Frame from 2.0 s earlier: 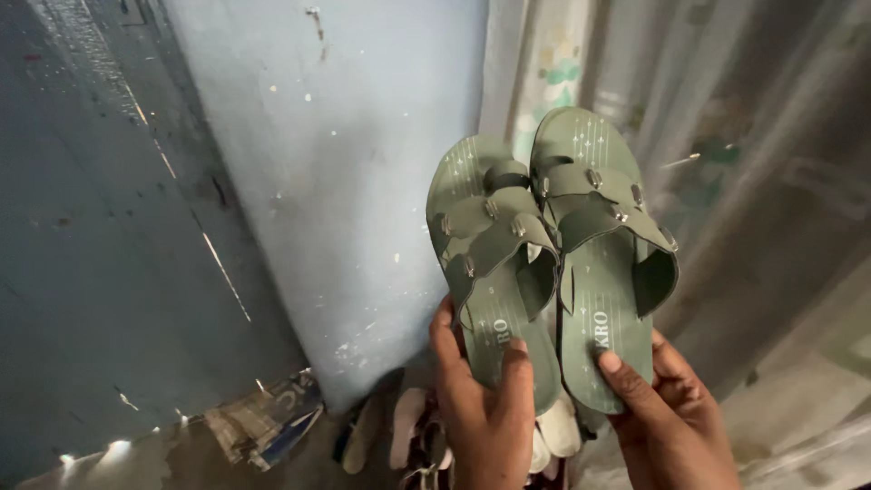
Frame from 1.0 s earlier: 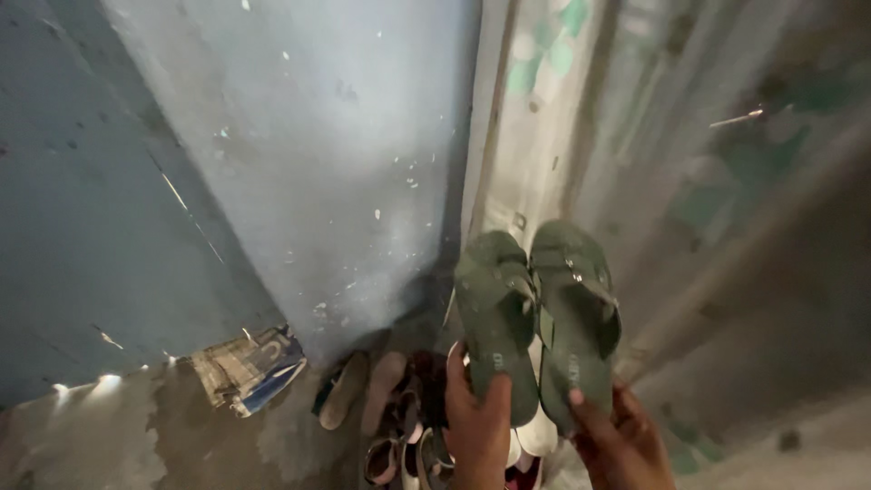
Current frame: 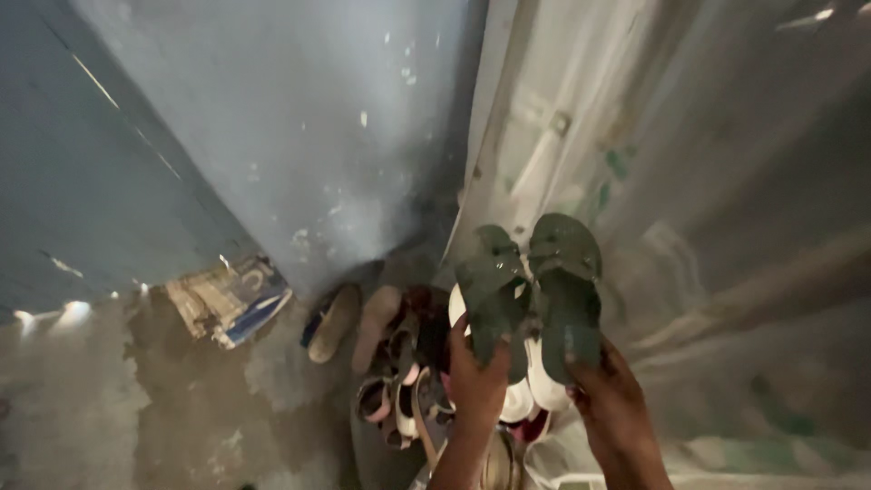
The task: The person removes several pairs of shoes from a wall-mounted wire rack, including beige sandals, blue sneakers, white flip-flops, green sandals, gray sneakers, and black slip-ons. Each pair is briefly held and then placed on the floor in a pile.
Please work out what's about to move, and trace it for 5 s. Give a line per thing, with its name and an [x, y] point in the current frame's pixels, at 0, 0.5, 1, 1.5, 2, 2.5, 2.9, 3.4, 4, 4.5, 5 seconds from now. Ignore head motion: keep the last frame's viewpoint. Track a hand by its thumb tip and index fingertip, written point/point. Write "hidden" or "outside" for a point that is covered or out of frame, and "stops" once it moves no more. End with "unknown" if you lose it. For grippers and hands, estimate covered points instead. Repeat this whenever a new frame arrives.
green sandal: [493, 299] [512, 297] [550, 274] [544, 284] [540, 283] [527, 314] [437, 335] [437, 335] [437, 335] [437, 335] hidden
green sandal: [566, 295] [573, 301] [611, 295] [612, 310] [620, 309] [615, 317] stops
white flip-flop: [465, 320] [465, 320] [465, 320] [500, 342] [426, 348] [426, 348] hidden hidden hidden hidden hidden
left hand: [504, 337]/[477, 314] [525, 340]/[493, 314] [551, 324]/[536, 301] [562, 325]/[543, 304] [559, 328]/[516, 291] [542, 330]/[499, 294] [548, 331]/[526, 300] [539, 328]/[507, 290] [429, 345]/[400, 299] [186, 411]/[175, 350] outside
right hand: [575, 362]/[579, 332] [583, 358]/[582, 338] [616, 349]/[618, 331] [603, 362]/[611, 340] [593, 349]/[597, 321] [597, 350]/[610, 324] [579, 348]/[595, 322] [569, 343]/[585, 304] [472, 366]/[499, 301] [271, 428]/[332, 320] outside

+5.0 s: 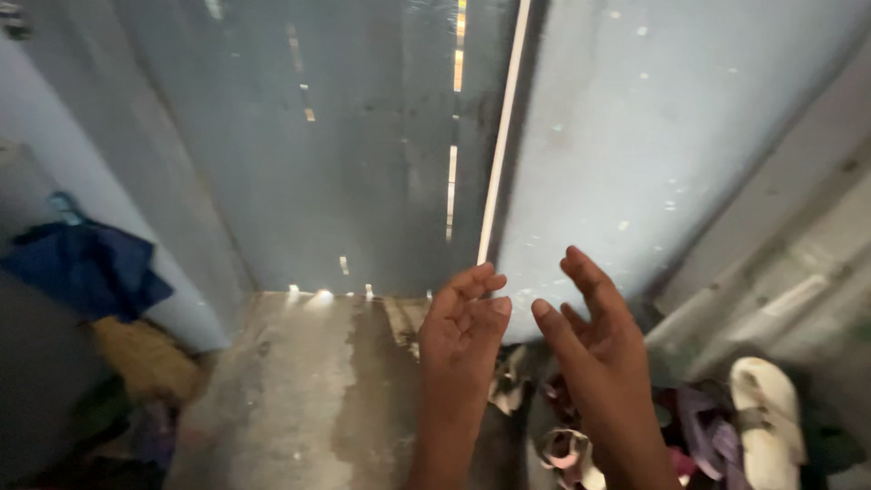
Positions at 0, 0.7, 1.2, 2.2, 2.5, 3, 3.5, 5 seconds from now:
left hand: [502, 303]/[490, 271] [228, 371]/[209, 312] outside outside outside outside outside outside
right hand: [541, 305]/[573, 253] [286, 356]/[323, 249] [14, 464]/[56, 312] outside outside outside outside outside

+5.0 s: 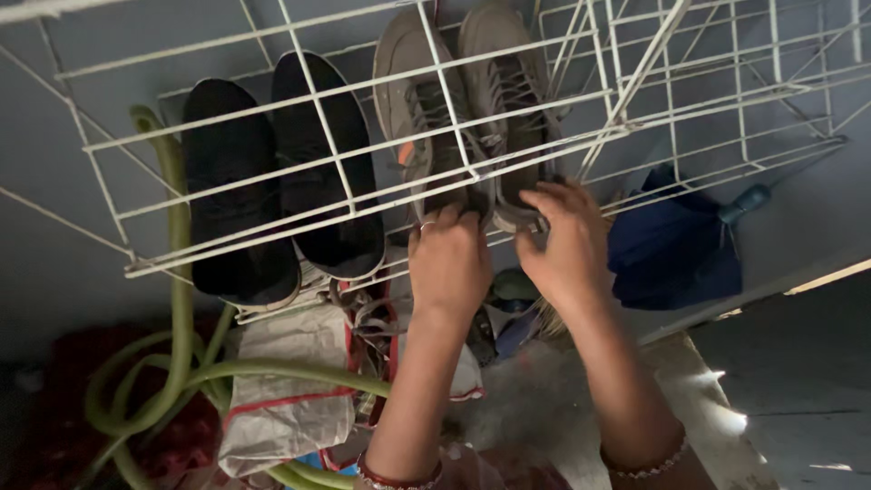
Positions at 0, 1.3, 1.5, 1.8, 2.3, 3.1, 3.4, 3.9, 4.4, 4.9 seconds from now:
gray lace-up sneaker with orange tag: [425, 120] [426, 172] [425, 183] [437, 213] [463, 265] [704, 456] outside outside hidden hidden
gray lace-up sneaker: [509, 112] [529, 188] [529, 193] [542, 218] [583, 274] outside outside outside hidden hidden
left hand: [476, 237]/[474, 217] [489, 271]/[487, 269] [503, 279]/[492, 275] [516, 296]/[505, 289] [528, 329]/[534, 324] outside/[760, 484] outside outside outside unknown
right hand: [525, 227]/[528, 192] [551, 281]/[541, 259] [552, 284]/[548, 264] [545, 304]/[559, 280] [585, 331]/[601, 316] outside outside outside unknown

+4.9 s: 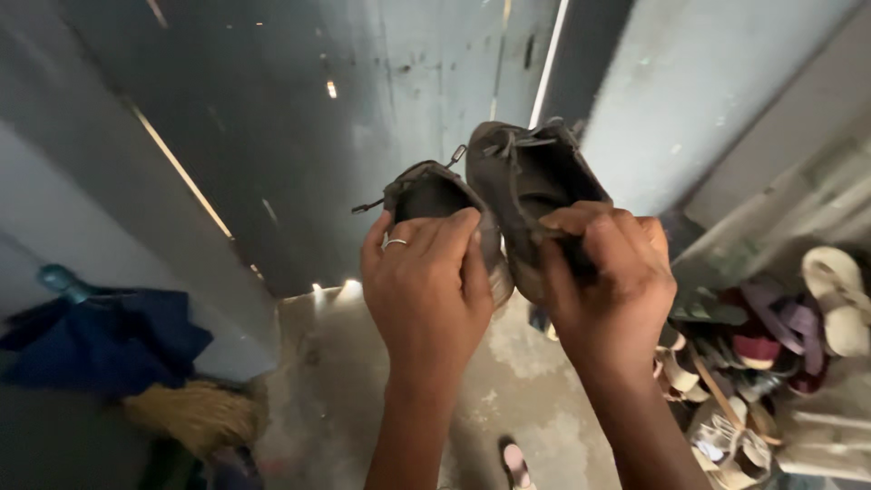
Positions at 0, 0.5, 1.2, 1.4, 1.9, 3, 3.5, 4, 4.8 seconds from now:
gray lace-up sneaker with orange tag: [435, 207] [596, 209] outside outside outside outside outside outside outside
gray lace-up sneaker: [533, 191] [709, 201] outside outside outside outside outside outside outside
left hand: [472, 234]/[474, 215] [637, 243]/[643, 220] outside outside outside outside outside outside outside
right hand: [551, 242]/[557, 228] [718, 258]/[741, 245] outside outside outside outside outside outside outside

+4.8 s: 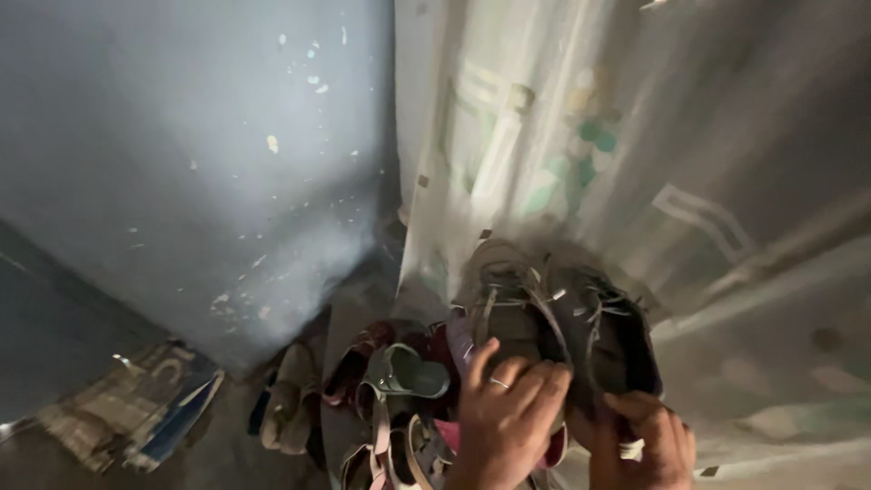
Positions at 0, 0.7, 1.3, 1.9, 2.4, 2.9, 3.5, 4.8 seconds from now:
gray lace-up sneaker with orange tag: [510, 320] [509, 298] [519, 304] [502, 327] [503, 325] [547, 293] [531, 315] [524, 410]
gray lace-up sneaker: [606, 340] [585, 323] [585, 317] [572, 332] [566, 343] [600, 326] [579, 339] outside
left hand: [557, 389]/[562, 368] [569, 351]/[549, 338] [557, 356]/[550, 342] [543, 389]/[527, 388] [550, 370]/[533, 361] [571, 355]/[561, 350] [557, 363]/[535, 362] outside
right hand: [602, 409]/[613, 402] [571, 391]/[606, 345] [557, 367]/[572, 320] [543, 392]/[581, 344] [548, 400]/[579, 357] [584, 382]/[602, 340] [557, 389]/[590, 352] outside

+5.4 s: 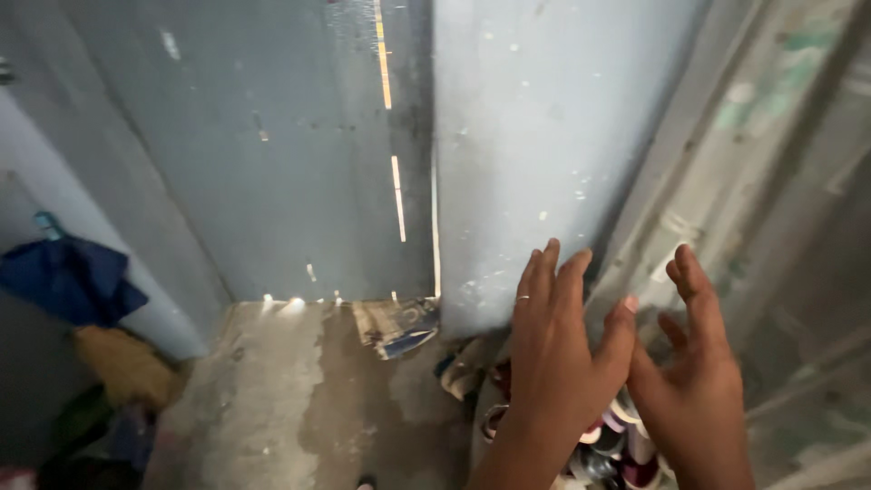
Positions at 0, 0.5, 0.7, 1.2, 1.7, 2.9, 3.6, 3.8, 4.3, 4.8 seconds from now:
left hand: [628, 305]/[582, 250] [540, 310]/[487, 254] [460, 320]/[415, 268] [143, 381]/[118, 339] outside outside outside outside outside outside
right hand: [619, 328]/[690, 253] [534, 331]/[596, 231] [460, 347]/[513, 239] [157, 404]/[205, 282] outside/[5, 309] outside outside outside outside outside

